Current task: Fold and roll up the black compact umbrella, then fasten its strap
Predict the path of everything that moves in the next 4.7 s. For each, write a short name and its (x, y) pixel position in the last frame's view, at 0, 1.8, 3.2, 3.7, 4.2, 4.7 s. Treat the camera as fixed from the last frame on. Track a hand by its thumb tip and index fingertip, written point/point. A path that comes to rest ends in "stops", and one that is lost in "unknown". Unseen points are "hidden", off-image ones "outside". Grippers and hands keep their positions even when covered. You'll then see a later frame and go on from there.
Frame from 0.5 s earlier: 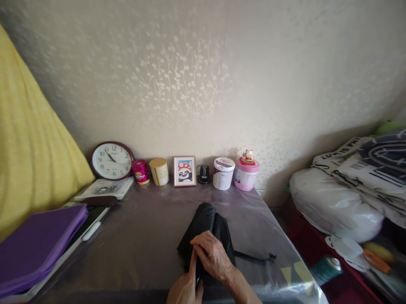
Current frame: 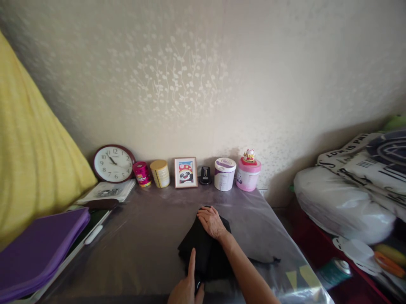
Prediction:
left hand: (199, 283)/(192, 251) (196, 276)/(186, 250) (198, 281)/(190, 252) (198, 280)/(188, 252) (195, 273)/(184, 250) (194, 271)/(182, 252)
right hand: (200, 217)/(196, 217) (210, 216)/(210, 213) (195, 244)/(189, 242) (200, 215)/(195, 213) (228, 219)/(226, 218) (227, 223)/(226, 223)

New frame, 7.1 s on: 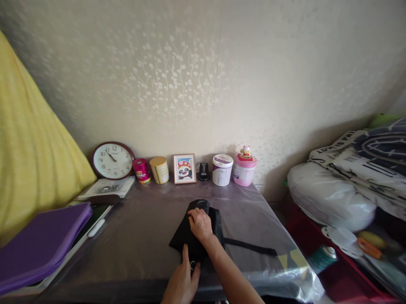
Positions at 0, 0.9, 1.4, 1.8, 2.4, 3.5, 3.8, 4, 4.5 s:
left hand: (196, 261)/(185, 245) (195, 263)/(187, 242) (197, 261)/(186, 241) (195, 257)/(183, 242) (187, 252)/(180, 241) (192, 258)/(180, 244) (192, 258)/(181, 243) (193, 260)/(182, 244) (195, 263)/(185, 244)
right hand: (192, 217)/(188, 214) (193, 229)/(187, 227) (212, 203)/(210, 200) (221, 212)/(218, 215) (221, 209)/(218, 216) (219, 209)/(216, 213) (214, 204)/(211, 208) (209, 203)/(206, 205) (200, 206)/(202, 203)

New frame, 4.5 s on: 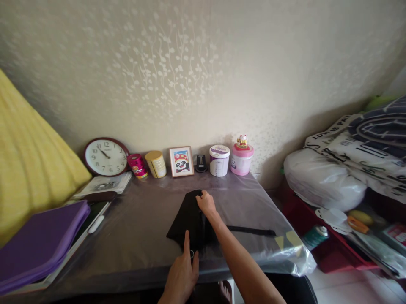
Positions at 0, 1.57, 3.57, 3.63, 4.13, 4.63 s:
black compact umbrella: (192, 220) (191, 221) (193, 235) (194, 234) (200, 223) (204, 221)
left hand: (196, 249)/(186, 233) (193, 250)/(186, 233) (211, 273)/(208, 298) (212, 274)/(212, 294) (207, 270)/(203, 253) (218, 275)/(220, 274)
right hand: (199, 196)/(200, 193) (197, 217)/(190, 213) (196, 216)/(207, 206) (197, 214)/(207, 206) (203, 207)/(208, 202) (210, 203)/(209, 198)

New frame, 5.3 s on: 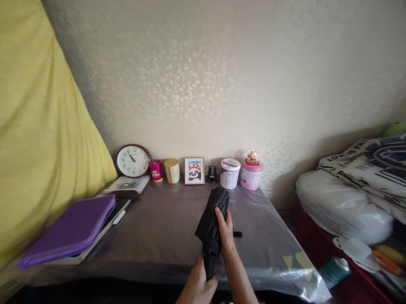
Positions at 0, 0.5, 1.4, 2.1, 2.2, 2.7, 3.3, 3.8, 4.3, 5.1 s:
black compact umbrella: (213, 223) (217, 222) (219, 226) (217, 228) (216, 228) (215, 231) (216, 233) (213, 234) (212, 231) (205, 230)
left hand: (217, 274)/(213, 259) (227, 272)/(226, 281) (225, 274)/(229, 277) (223, 272)/(224, 273) (222, 274)/(222, 271) (220, 270)/(217, 254) (216, 271)/(209, 248) (216, 271)/(205, 245) (216, 263)/(209, 244) (199, 256)/(195, 229)

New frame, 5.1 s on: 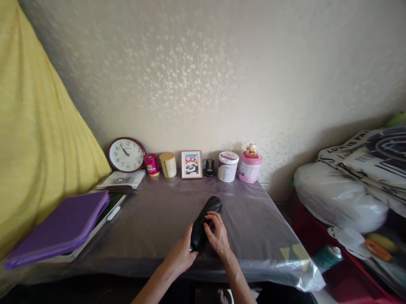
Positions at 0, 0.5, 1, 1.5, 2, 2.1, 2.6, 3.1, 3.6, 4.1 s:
left hand: (196, 251)/(192, 224) (201, 241)/(193, 225) (200, 240)/(201, 218) (199, 241)/(205, 225) (198, 241)/(202, 225) (199, 241)/(202, 224) (195, 252)/(195, 223) (190, 257)/(191, 229) stops
right hand: (208, 224)/(205, 219) (209, 223)/(207, 222) (211, 230)/(208, 229) (212, 224)/(209, 223) (203, 218)/(201, 216) (202, 217)/(201, 218) (214, 214)/(213, 217) (203, 218)/(205, 214) (201, 220)/(201, 217) (203, 219)/(201, 218)

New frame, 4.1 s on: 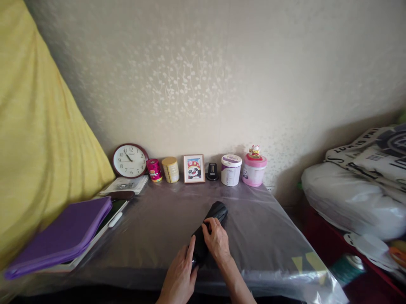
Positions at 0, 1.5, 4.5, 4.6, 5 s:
black compact umbrella: (206, 231) (200, 227) (211, 213) (210, 214) (212, 221)
left hand: (193, 264)/(194, 237) (182, 253)/(184, 231) (205, 243)/(203, 248) (206, 242)/(205, 241) (202, 247)/(195, 231)
right hand: (206, 224)/(205, 223) (236, 231)/(233, 229) unknown

